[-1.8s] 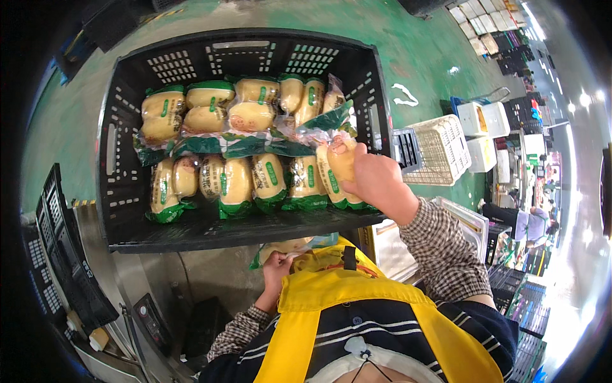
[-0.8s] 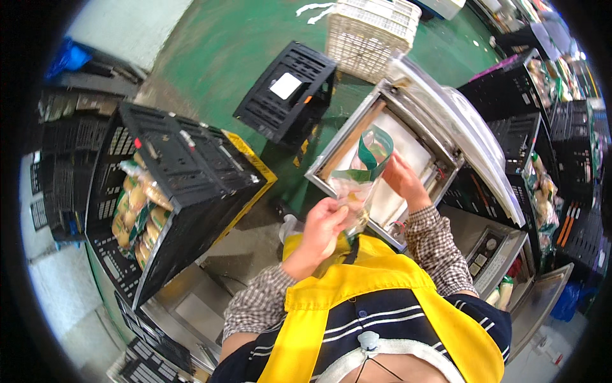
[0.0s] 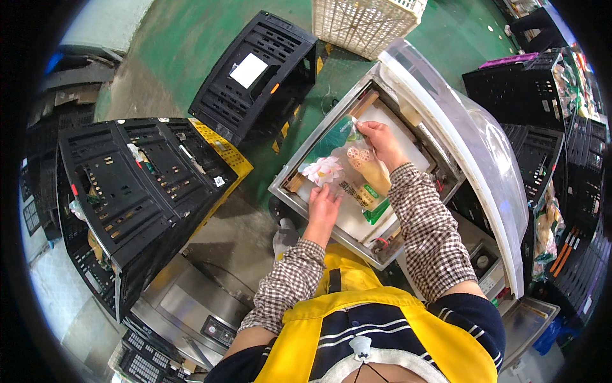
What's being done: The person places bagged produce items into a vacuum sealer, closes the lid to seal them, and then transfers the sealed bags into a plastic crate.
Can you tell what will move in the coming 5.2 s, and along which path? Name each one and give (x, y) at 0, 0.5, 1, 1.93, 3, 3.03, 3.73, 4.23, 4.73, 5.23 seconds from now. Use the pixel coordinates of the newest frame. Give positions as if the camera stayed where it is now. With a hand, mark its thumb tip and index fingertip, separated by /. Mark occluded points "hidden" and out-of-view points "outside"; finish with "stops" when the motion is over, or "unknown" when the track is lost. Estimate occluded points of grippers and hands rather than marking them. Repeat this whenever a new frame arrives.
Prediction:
green-trimmed bag of lotus root: (352, 170) (348, 173) (348, 169) (367, 173) stops
clear domed vacuum sealer lid with red stripe: (471, 148) (471, 148) (471, 148) (437, 188) (391, 170) stops
left hand: (325, 184)/(323, 185) (322, 184)/(326, 180) (327, 176)/(305, 160) (302, 125)/(298, 103) (309, 172)/(297, 185) (309, 172)/(297, 185) (316, 173)/(301, 183) (321, 172)/(307, 184) (314, 167)/(299, 182) (306, 164)/(293, 179)
right hand: (360, 124)/(357, 128) (357, 119)/(357, 126) (353, 119)/(355, 127) (367, 148)/(379, 155) (285, 189)/(286, 200) (285, 189)/(285, 200) (291, 194)/(289, 201) (293, 192)/(292, 201) (285, 191)/(287, 196) (280, 200)/(285, 215)

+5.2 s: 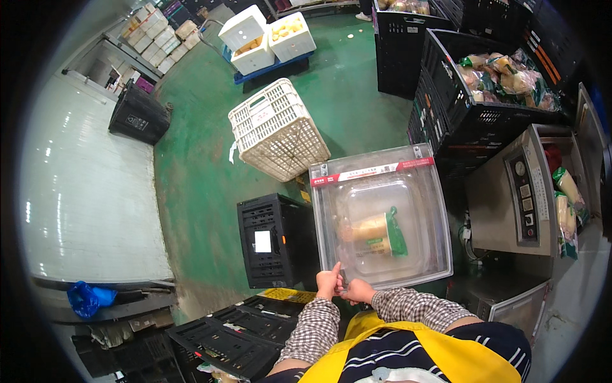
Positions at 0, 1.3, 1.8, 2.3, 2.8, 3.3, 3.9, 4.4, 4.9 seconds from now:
clear domed vacuum sealer lid with red stripe: (381, 218) (387, 220) (380, 218) (399, 213) stops
green-trimmed bag of lotus root: hidden (504, 67) (504, 67) (506, 64) (532, 74) (532, 202) (515, 73) (475, 102) (486, 100)
green-trimmed bag of lotus root: hidden (526, 86) (526, 86) (526, 86) (526, 86) (526, 86) (526, 86) (521, 81) (495, 67)
left hand: (339, 263)/(340, 278) (336, 257)/(337, 273) (329, 269)/(333, 284) (363, 280)/(357, 292) (445, 173)/(426, 151) (520, 181)/(520, 185) (497, 55)/(498, 59) (463, 83)/(465, 86) (473, 91)/(475, 81)
right hand: (342, 296)/(353, 301) (365, 289)/(369, 286) (520, 104)/(520, 104) (508, 66)/(505, 66) (540, 46)/(546, 61) (555, 180)/(547, 177) (532, 83)/(527, 72) (527, 85)/(527, 83) (501, 74)/(496, 72)

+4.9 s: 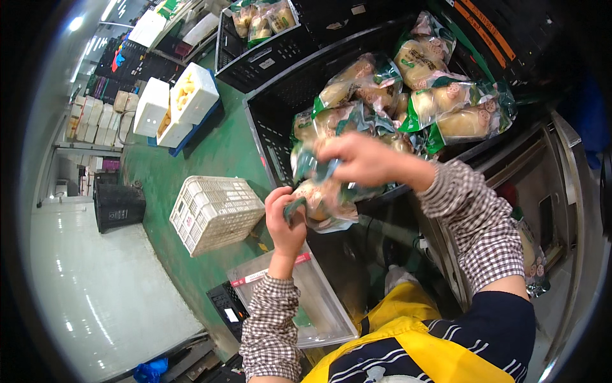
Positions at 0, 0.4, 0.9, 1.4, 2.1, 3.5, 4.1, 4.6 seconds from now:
green-trimmed bag of lotus root: (325, 206) (336, 219) (338, 219) (330, 220) (327, 215) (370, 368) (419, 368) (439, 376)
green-trimmed bag of lotus root: (314, 161) (343, 173) (345, 173) (357, 157) (347, 174) hidden hidden hidden
green-trimmed bag of lotus root: (349, 81) (349, 81) (349, 84) (304, 122) (297, 164) hidden hidden hidden
green-trimmed bag of lotus root: (466, 359) (466, 359) (466, 359) (466, 359) (466, 359) (466, 359) (463, 357) outside
left hand: (298, 206)/(292, 197) (324, 210)/(309, 200) (322, 208)/(310, 200) (314, 206)/(304, 199) (312, 207)/(301, 196) (360, 369)/(358, 365) (413, 379)/(407, 373) (442, 381)/(438, 377)
right hand: (329, 169)/(321, 163) (340, 98)/(349, 106) (379, 73)/(386, 80) (279, 157)/(282, 149) (467, 91)/(478, 81) (425, 370)/(436, 367) (457, 349)/(456, 342) outside/(463, 381)

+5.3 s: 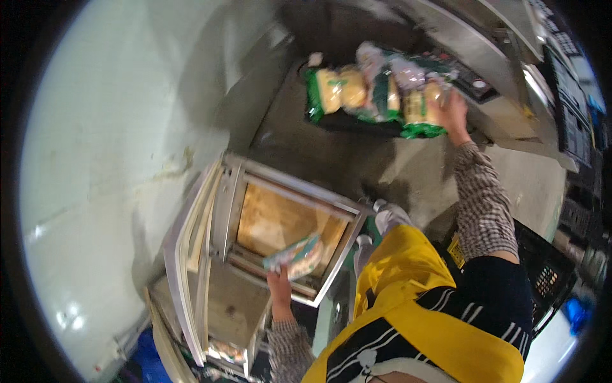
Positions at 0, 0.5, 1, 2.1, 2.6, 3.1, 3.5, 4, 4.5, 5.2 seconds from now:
green-trimmed bag of lotus root: (296, 257) (287, 240) (294, 223) (307, 221) (314, 229) (319, 225) (318, 223) (308, 228) stops
clear vacuum sealer lid with yellow sticker: (191, 259) (191, 259) (191, 259) (191, 259) (191, 259) (191, 259) (191, 259) (191, 259) (198, 272) (282, 227)
left hand: (281, 261)/(283, 257) (265, 237)/(266, 229) (235, 206)/(243, 209) (276, 196)/(278, 201) (285, 208)/(289, 213) (293, 206)/(295, 212) (292, 200)/(295, 207) (285, 205)/(273, 201) (179, 297)/(166, 285) (358, 251)/(323, 240)
right hand: (438, 100)/(451, 88) (301, 231)/(299, 223) (320, 215)/(325, 220) (335, 220)/(338, 226) (340, 230)/(338, 228) (359, 224)/(354, 208) (359, 231)/(349, 215) (358, 229)/(351, 213) (354, 222)/(352, 210) (344, 187)/(353, 182)

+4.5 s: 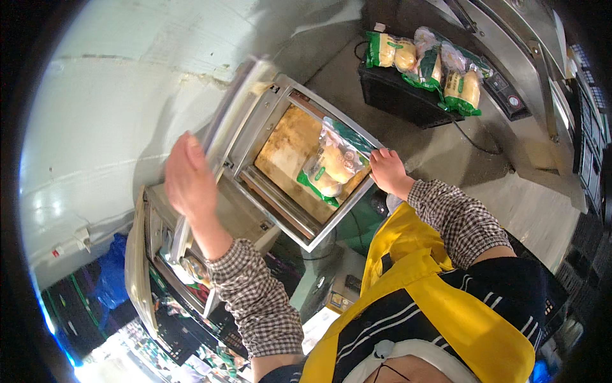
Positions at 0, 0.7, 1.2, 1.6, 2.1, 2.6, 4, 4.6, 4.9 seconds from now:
clear vacuum sealer lid with yellow sticker: (218, 148) (304, 160) (300, 160) (301, 157) (303, 152) (300, 155) (286, 153) (307, 141) (292, 142)
bag of two round lotus root pieces: (392, 52) (392, 52) (392, 52) (392, 52) (392, 52) (392, 52) (394, 54) (297, 202) (333, 180)
left hand: (196, 141)/(185, 135) (371, 201)/(342, 178) (373, 208)/(342, 188) (371, 193)/(349, 182) (360, 133)/(366, 156) (372, 148)/(361, 143) (385, 57)/(369, 57) (295, 196)/(307, 169) (324, 206)/(319, 187)
right hand: (376, 171)/(376, 160) (378, 130)/(385, 134) (359, 155)/(368, 168) (358, 157)/(365, 171) (360, 153)/(365, 169) (351, 161)/(357, 174) (343, 172)/(347, 186) (347, 151)/(354, 167) (374, 205)/(354, 160)

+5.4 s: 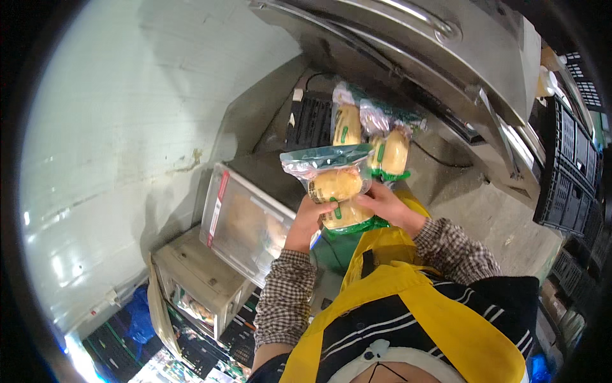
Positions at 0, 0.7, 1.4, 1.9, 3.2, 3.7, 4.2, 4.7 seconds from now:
green-trimmed bag of lotus root: (390, 148) (389, 146) (353, 180) outside outside (487, 378) (518, 345) (519, 339)
bag of two round lotus root pieces: (335, 187) (337, 131) (310, 241) outside (492, 355) (522, 352) (534, 333) (535, 347)
green-trimmed bag of lotus root: (347, 123) (342, 94) (393, 325) outside (471, 371) (485, 367) stops
left hand: (335, 204)/(334, 182) (333, 141)/(338, 132) (325, 249)/(316, 221) outside (495, 349)/(492, 346) (524, 344)/(518, 351) (536, 331)/(533, 332) (521, 357)/(523, 355)
right hand: (354, 199)/(353, 181) (399, 148)/(394, 142) (339, 173)/(329, 168) outside outside (485, 378)/(494, 376) (517, 346)/(523, 342) (515, 346)/(526, 345)

